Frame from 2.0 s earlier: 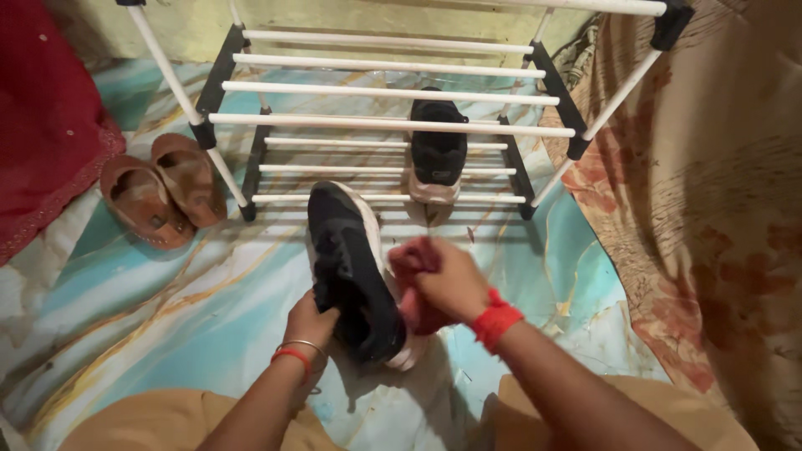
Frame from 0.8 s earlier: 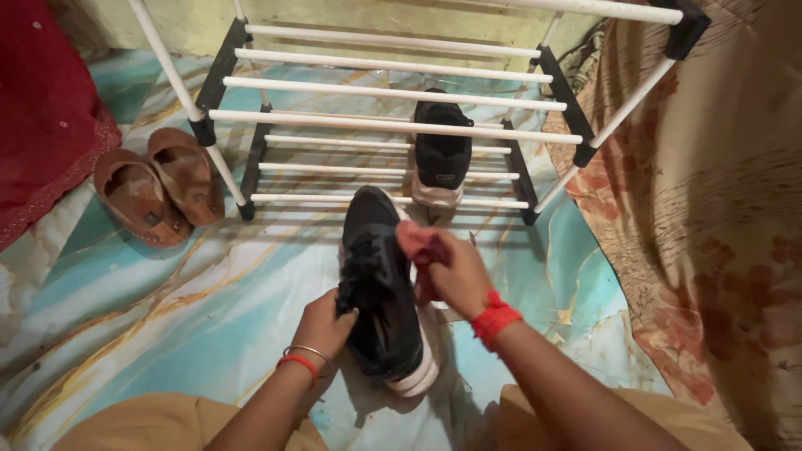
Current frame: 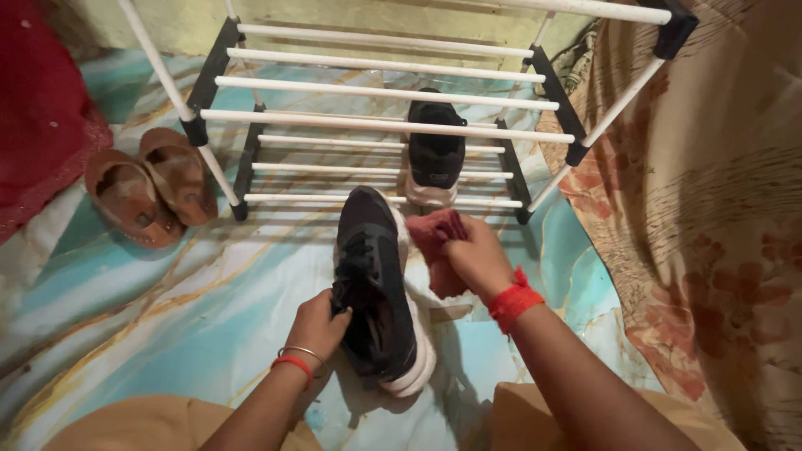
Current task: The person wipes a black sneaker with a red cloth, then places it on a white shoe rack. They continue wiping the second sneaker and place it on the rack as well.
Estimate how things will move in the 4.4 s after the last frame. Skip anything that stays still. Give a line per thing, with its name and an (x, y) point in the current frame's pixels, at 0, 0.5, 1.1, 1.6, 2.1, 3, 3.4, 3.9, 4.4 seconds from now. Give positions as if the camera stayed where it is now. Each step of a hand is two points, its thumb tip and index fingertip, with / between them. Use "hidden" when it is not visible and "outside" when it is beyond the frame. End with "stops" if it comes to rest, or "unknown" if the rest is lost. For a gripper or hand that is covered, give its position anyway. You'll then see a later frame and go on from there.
black sneaker with white sole: (378, 291) (372, 289) (380, 290) (383, 294) (372, 312) (391, 285) (382, 288) (391, 284) (387, 276)
red cloth: (437, 248) (416, 261) (436, 270) (469, 249) (445, 269) (441, 228) (427, 236) (449, 234) (468, 242)
left hand: (350, 309)/(342, 300) (348, 309)/(341, 296) (354, 313)/(348, 318) (345, 307)/(343, 300) (331, 308)/(337, 289) (318, 282)/(329, 256) (320, 287)/(331, 257) (318, 282)/(326, 256) (306, 284)/(316, 247)
right hand: (445, 247)/(428, 232) (432, 252)/(421, 240) (440, 257)/(424, 237) (472, 230)/(467, 219) (439, 259)/(432, 248) (460, 239)/(439, 220) (449, 248)/(417, 221) (470, 254)/(448, 232) (475, 241)/(467, 222)

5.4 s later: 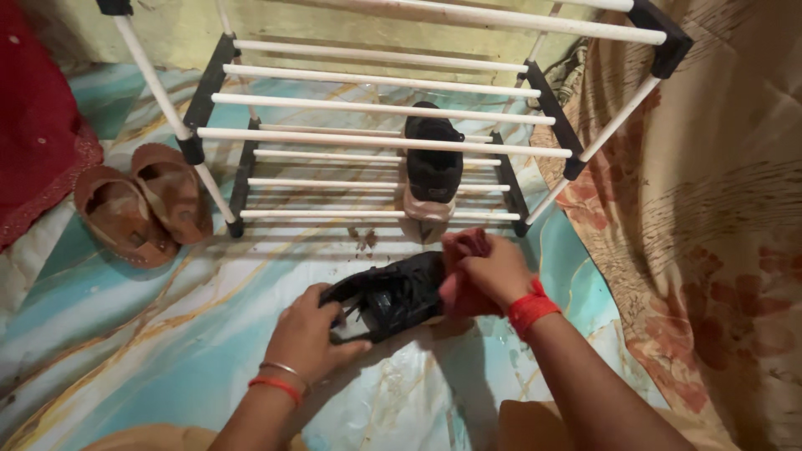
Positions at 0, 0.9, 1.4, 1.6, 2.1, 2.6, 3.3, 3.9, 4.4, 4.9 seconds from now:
black sneaker with white sole: (390, 298) (389, 294) (384, 310) (385, 313) (389, 312) (394, 299) (380, 310) (379, 310) (381, 315) (387, 308)
red cloth: (462, 273) (441, 284) (449, 283) (454, 285) (467, 287) (483, 252) (427, 252) (418, 256) (409, 306) (448, 259)
left hand: (363, 348)/(339, 320) (363, 349)/(339, 333) (363, 374)/(338, 356) (365, 383)/(341, 358) (359, 353)/(345, 335) (345, 324)/(348, 324) (337, 324)/(329, 325) (362, 323)/(338, 333) (365, 325)/(342, 331) (366, 322)/(348, 297)
right hand: (466, 261)/(466, 249) (449, 270)/(444, 256) (454, 265)/(449, 251) (458, 265)/(452, 249) (472, 268)/(465, 260) (490, 232)/(487, 222) (435, 259)/(438, 232) (434, 262)/(424, 229) (408, 296)/(391, 277) (454, 262)/(445, 238)

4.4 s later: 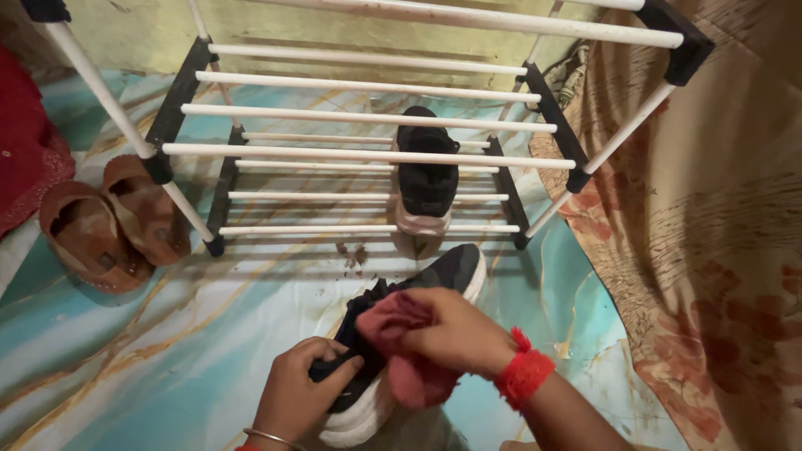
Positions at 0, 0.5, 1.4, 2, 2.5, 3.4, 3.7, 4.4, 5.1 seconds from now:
black sneaker with white sole: (373, 351) (380, 343) (412, 358) (408, 357) (413, 357) (405, 352) (401, 350) (378, 344) (395, 344)
red cloth: (403, 346) (445, 289) (455, 299) (464, 324) (487, 337) (487, 336) (486, 336) (459, 315) (513, 332)
left hand: (355, 364)/(330, 369) (357, 361)/(337, 331) (373, 399)/(359, 377) (370, 397)/(357, 379) (382, 377)/(367, 378) (430, 403)/(408, 360) (420, 400)/(418, 356) (395, 375)/(399, 336) (385, 397)/(401, 377)
right hand: (402, 335)/(383, 312) (452, 293)/(441, 266) (450, 273)/(440, 266) (453, 296)/(438, 289) (463, 308)/(470, 301) (465, 303)/(472, 294) (465, 303)/(474, 295) (460, 290)/(445, 275) (504, 307)/(491, 294)

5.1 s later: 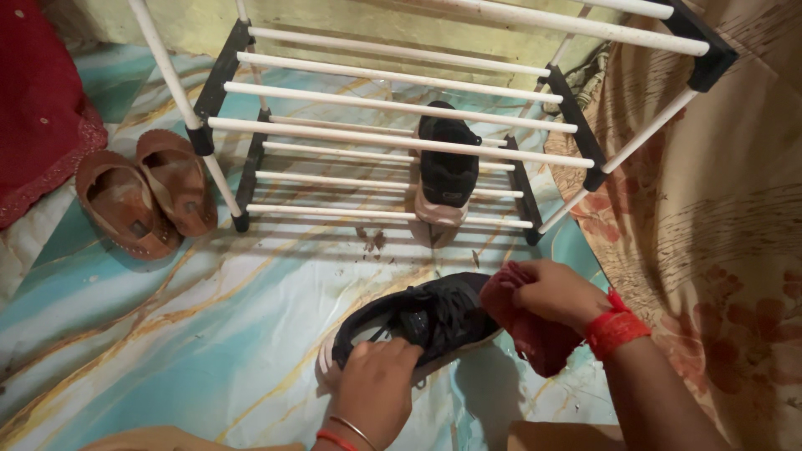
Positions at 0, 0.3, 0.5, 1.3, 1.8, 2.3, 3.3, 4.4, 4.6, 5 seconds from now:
red cloth: (526, 321) (527, 321) (525, 321) (515, 323) (515, 324) (509, 322) (515, 320) stops
left hand: (403, 374)/(418, 357) (405, 388)/(427, 343) (405, 389)/(427, 341) (436, 377)/(413, 301) (434, 379)/(417, 307) (434, 369)/(421, 290) (381, 318)/(384, 299) (401, 351)/(394, 344) (397, 332)/(397, 324) (381, 329)/(390, 315)
right hand: (519, 297)/(505, 284) (516, 297)/(501, 283) (516, 300)/(500, 287) (505, 303)/(490, 293) (498, 299)/(490, 294) (494, 302)/(490, 298) (500, 301)/(491, 293) (504, 304)/(490, 295) stops

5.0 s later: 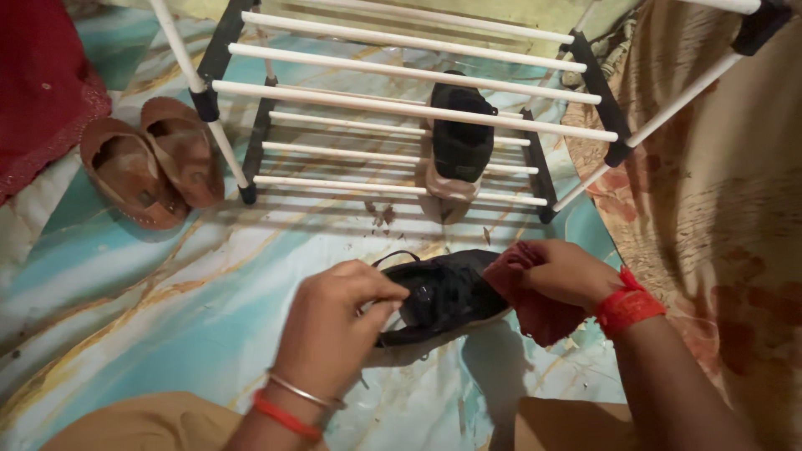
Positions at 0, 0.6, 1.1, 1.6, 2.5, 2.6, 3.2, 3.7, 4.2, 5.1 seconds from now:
black sneaker with white sole: (432, 301) (415, 304) (417, 305) (414, 307) (420, 308) (429, 307) stops
red cloth: (531, 298) (499, 290) (499, 293) (494, 291) (495, 293) (497, 292) (494, 291) (494, 291) (492, 291) (507, 288)
left hand: (392, 302)/(402, 288) (328, 322)/(342, 299) (378, 287)/(372, 261) (367, 286)/(365, 275) (375, 275)/(383, 262) (393, 294)/(401, 280) (398, 341)/(390, 309) (423, 360)/(424, 347) (399, 317)/(403, 296) (416, 332)/(404, 331)
right hand: (521, 277)/(508, 270) (491, 279)/(478, 272) (495, 280)/(481, 270) (481, 280)/(470, 271) (484, 279)/(476, 270) (487, 276)/(477, 267) (488, 278)/(472, 269) (492, 276)/(473, 267) (487, 277)/(474, 267) (501, 266)/(497, 263)

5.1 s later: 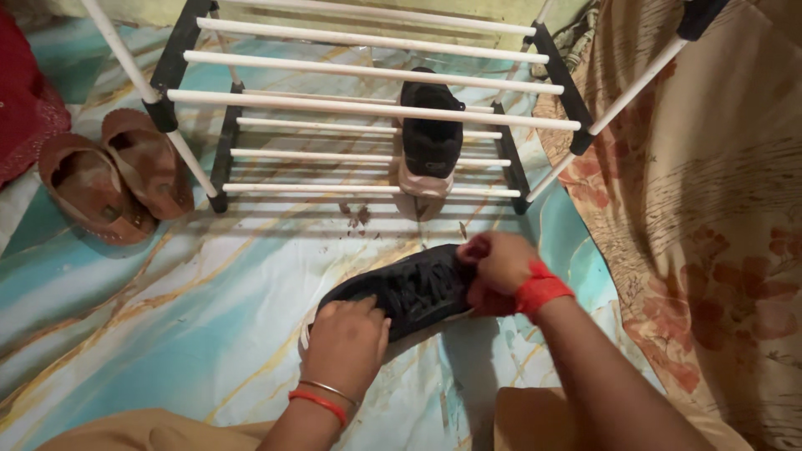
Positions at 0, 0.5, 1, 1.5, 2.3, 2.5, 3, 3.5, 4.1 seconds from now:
black sneaker with white sole: (401, 296) (402, 294) (397, 293) (377, 292) (366, 266) (380, 264) (388, 282) (368, 283) (374, 287)
red cloth: (481, 276) (492, 277) (486, 275) (452, 273) (478, 246) (495, 250) (474, 248) (469, 254) (475, 256)
left hand: (389, 325)/(378, 325) (388, 304)/(383, 300) (400, 316)/(401, 295) (391, 302)/(400, 277) (342, 279)/(346, 265) (355, 285)/(359, 268) (371, 303)/(379, 283) (346, 291)/(363, 265) (351, 285)/(362, 242)
right hand: (475, 255)/(471, 252) (477, 253)/(476, 249) (483, 254)/(470, 249) (457, 260)/(436, 242) (490, 234)/(470, 213) (504, 240)/(485, 214) (485, 249)/(465, 226) (479, 254)/(456, 243) (491, 238)/(468, 219)

